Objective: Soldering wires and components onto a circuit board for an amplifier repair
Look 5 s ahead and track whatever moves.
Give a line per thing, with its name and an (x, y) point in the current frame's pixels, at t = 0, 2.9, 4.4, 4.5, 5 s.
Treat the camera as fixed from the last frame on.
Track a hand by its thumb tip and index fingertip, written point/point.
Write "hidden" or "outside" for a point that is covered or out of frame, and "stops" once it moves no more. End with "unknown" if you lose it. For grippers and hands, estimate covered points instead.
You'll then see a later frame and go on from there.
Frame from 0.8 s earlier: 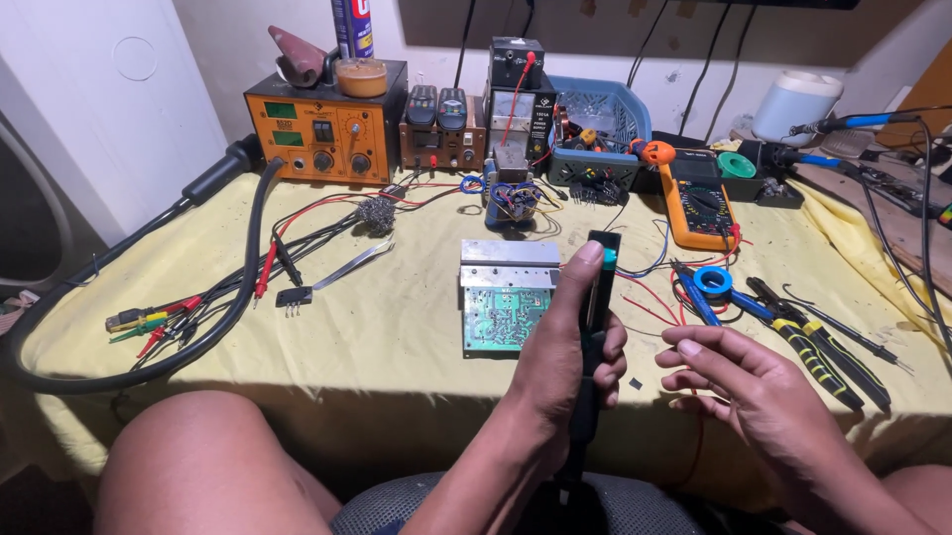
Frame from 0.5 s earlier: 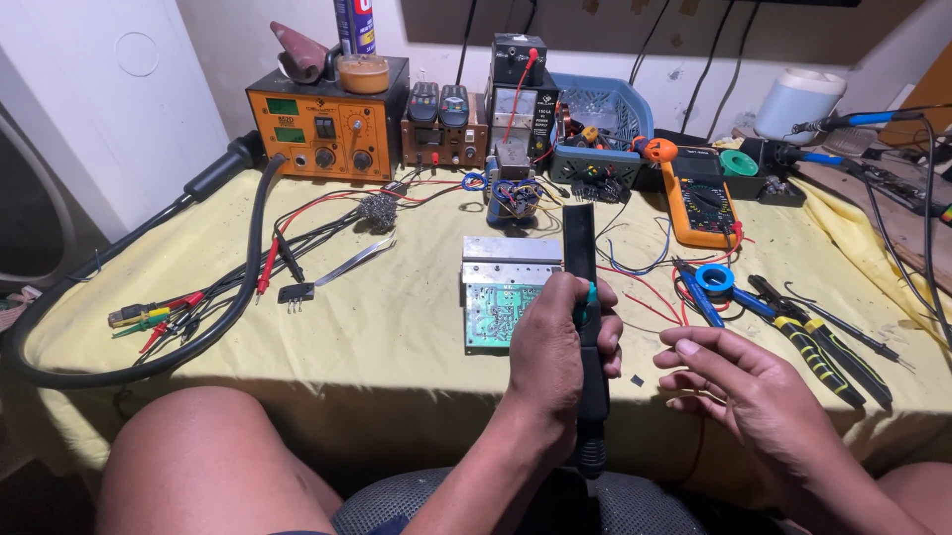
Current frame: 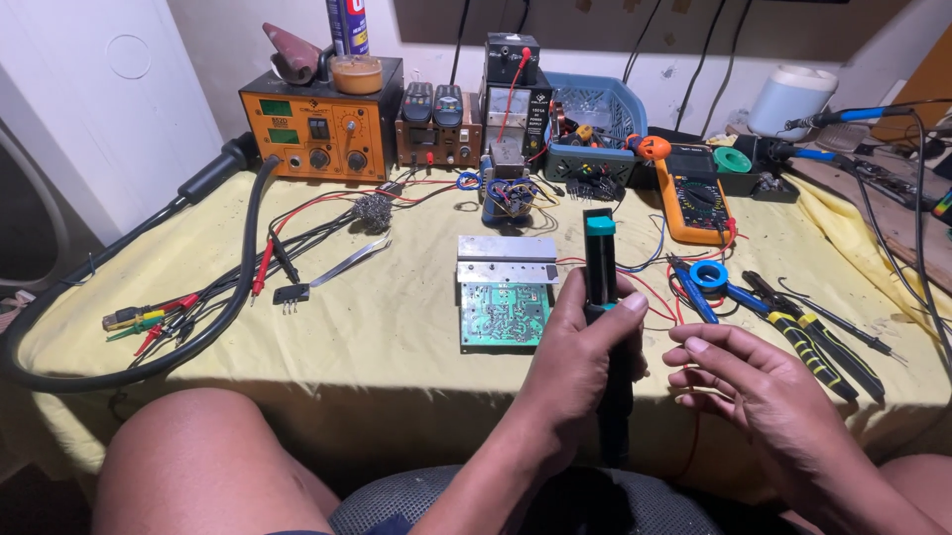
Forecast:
black and teal desoldering pump: (608, 342) (401, 229) (391, 248) stops
blue-handled soldering iron: (851, 114) hidden (623, 290) stops
left hand: (643, 290)/(633, 288) (422, 209)/(402, 225) (427, 235)/(398, 238) stops

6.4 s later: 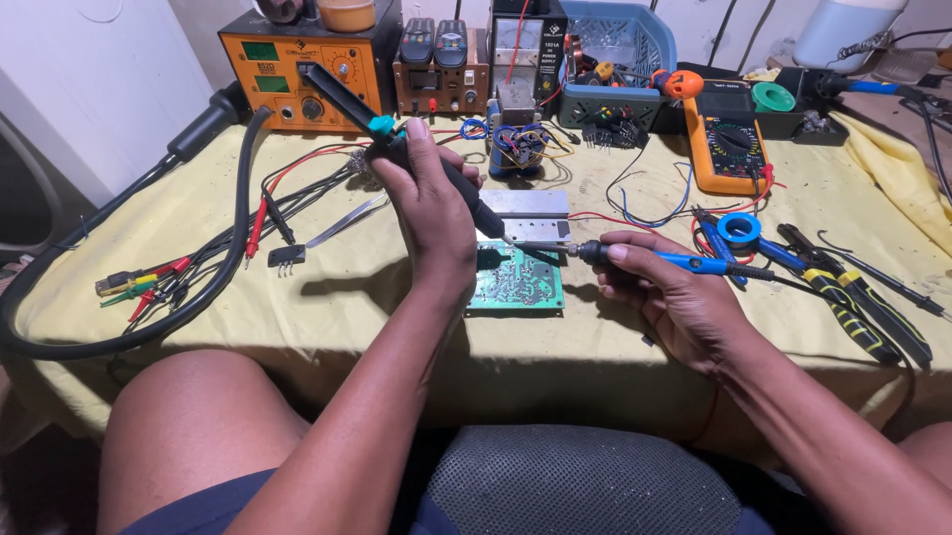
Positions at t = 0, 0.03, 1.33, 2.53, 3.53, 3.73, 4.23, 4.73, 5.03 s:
black and teal desoldering pump: (405, 153) (405, 153) (430, 144) (402, 158) (411, 163) stops
left hand: (420, 124)/(422, 136) (419, 124)/(422, 136) (443, 118)/(449, 131) (379, 114)/(410, 129) (445, 147)/(418, 131) stops
right hand: (612, 253)/(604, 238) (612, 253)/(604, 238) (613, 253)/(602, 241) (634, 248)/(618, 233) (603, 261)/(599, 239) stops

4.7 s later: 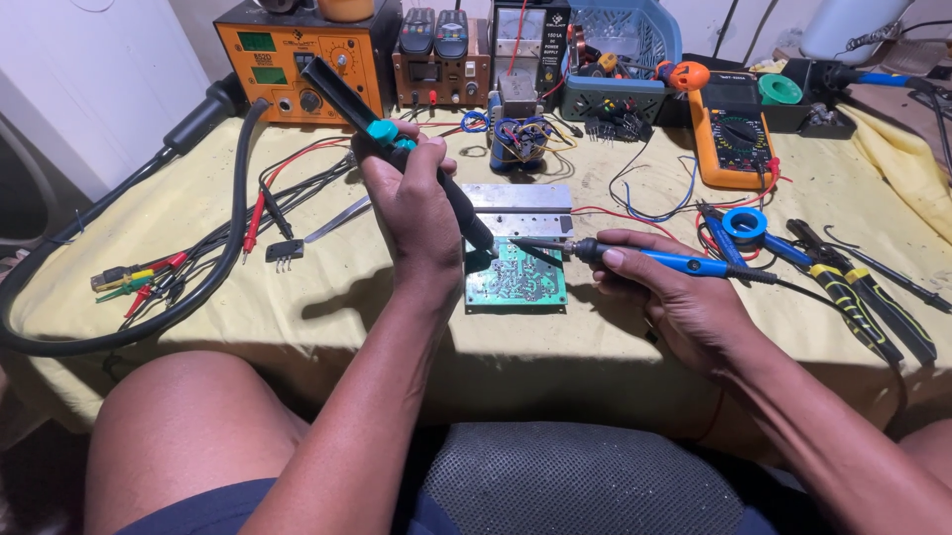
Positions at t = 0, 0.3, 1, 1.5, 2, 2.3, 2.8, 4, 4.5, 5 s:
black and teal desoldering pump: (408, 158) (409, 156) (404, 134) (422, 135) (474, 122) (444, 118) (396, 123) (389, 99) (379, 103) (367, 110)
blue-handled soldering iron: (631, 256) (632, 256) (633, 256) (631, 255) (639, 250) (661, 242) (663, 240) hidden hidden (933, 21)
left hand: (439, 141)/(412, 128) (439, 142)/(411, 128) (413, 108)/(386, 89) (430, 111)/(428, 115) (484, 109)/(474, 110) (435, 45)/(442, 86) (355, 56)/(401, 94) (349, 14)/(393, 73) (337, 36)/(382, 83) (367, 73)/(366, 92)
right hand: (605, 257)/(604, 234) (606, 257)/(604, 235) (611, 257)/(601, 238) (611, 256)/(600, 236) (617, 253)/(606, 234) (649, 237)/(637, 219) (656, 232)/(642, 219) unknown

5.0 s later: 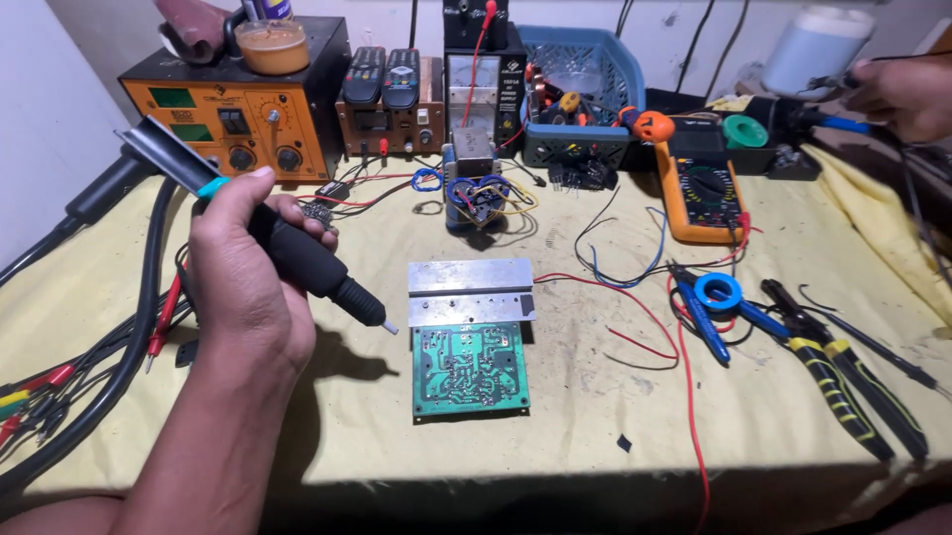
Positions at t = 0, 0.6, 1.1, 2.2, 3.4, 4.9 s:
black and teal desoldering pump: (260, 226) (398, 463) (736, 320) (843, 278) (861, 346) (861, 346)
thin black wire: (577, 245) (577, 245) (577, 245) (577, 245) (577, 245) (731, 150)
left hand: (268, 169)/(270, 188) (429, 240)/(439, 243) (383, 293)/(368, 275) (389, 322)/(399, 312) (400, 324)/(403, 315) (439, 301)/(404, 262)
right hand: (865, 88)/(868, 94) (555, 328)/(516, 288) (708, 320)/(707, 313) (822, 298)/(831, 269) (717, 284)/(707, 283) (724, 52)/(725, 24)

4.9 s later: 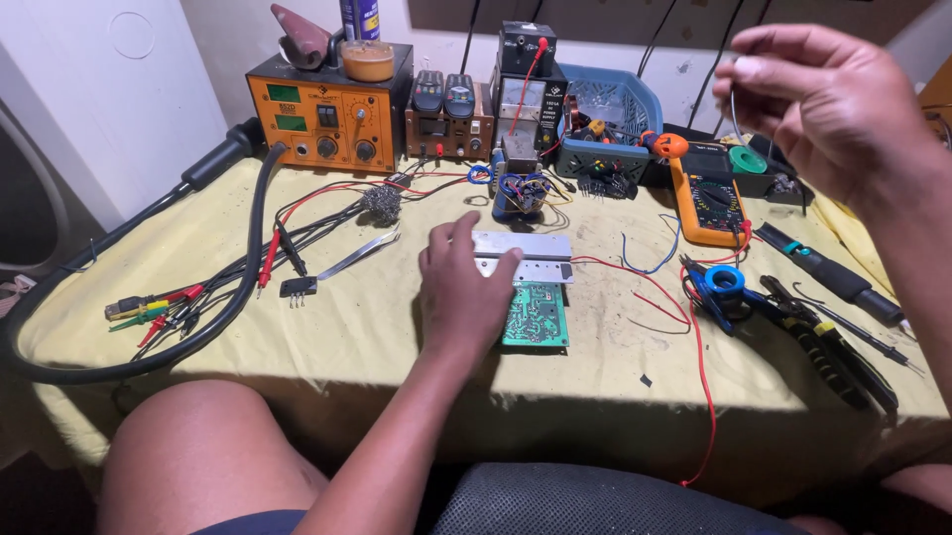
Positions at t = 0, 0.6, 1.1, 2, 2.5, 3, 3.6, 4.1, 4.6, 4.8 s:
green circuit board with heatsink: (527, 291) (551, 277) (503, 239) (479, 256) (472, 256) (474, 255) (477, 258) (479, 259) (488, 263) (494, 266)
thin black wire: (741, 137) (727, 314) (652, 335) (681, 329) (701, 381) (689, 377) (575, 365) (575, 367) (574, 392) (582, 399)
left hand: (509, 250)/(477, 224) (562, 279)/(528, 226) (477, 179)/(513, 189) (436, 188)/(516, 199) (437, 183)/(516, 200) (443, 180)/(517, 205) (447, 185)/(517, 210) (446, 184)/(519, 209) (466, 189)/(519, 208) (477, 196)/(518, 211)
right hand: (737, 66)/(737, 48) (683, 216)/(674, 197) (613, 255)/(608, 248) (526, 256)/(517, 249) (516, 254)/(508, 251) (511, 256)/(503, 255) (511, 260)/(503, 257) (512, 261)/(504, 257) (516, 268)/(509, 269) (523, 270)/(514, 269)

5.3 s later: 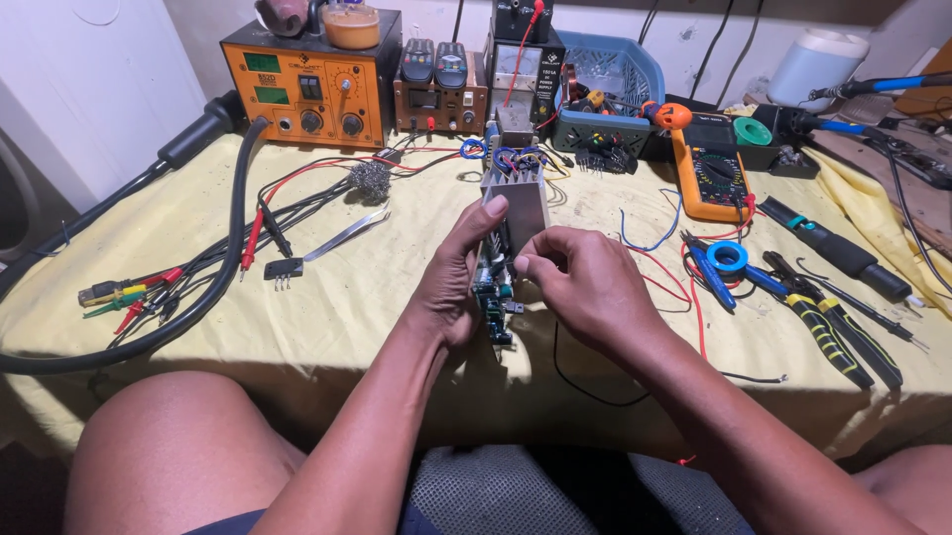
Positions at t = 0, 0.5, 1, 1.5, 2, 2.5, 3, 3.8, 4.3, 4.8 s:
green circuit board with heatsink: (504, 256) (525, 249) (536, 257) (539, 259) (541, 256) (540, 259) (533, 260) stops
thin black wire: (588, 394) (579, 359) stops
left hand: (507, 192)/(522, 192) (579, 207)/(539, 190) (589, 243)/(533, 191) (548, 216)/(533, 199) (507, 213)/(520, 189) (512, 218)/(515, 192) (494, 273)/(447, 242) (516, 269)/(485, 256) stops
right hand: (528, 260)/(522, 262) (535, 282)/(525, 267) (531, 269)/(528, 261) (549, 271)/(538, 266) (559, 257)/(546, 255) (561, 234)/(549, 253) (550, 244)/(548, 251) (548, 245)/(549, 251) (545, 248)/(547, 256) (551, 244)/(550, 261)

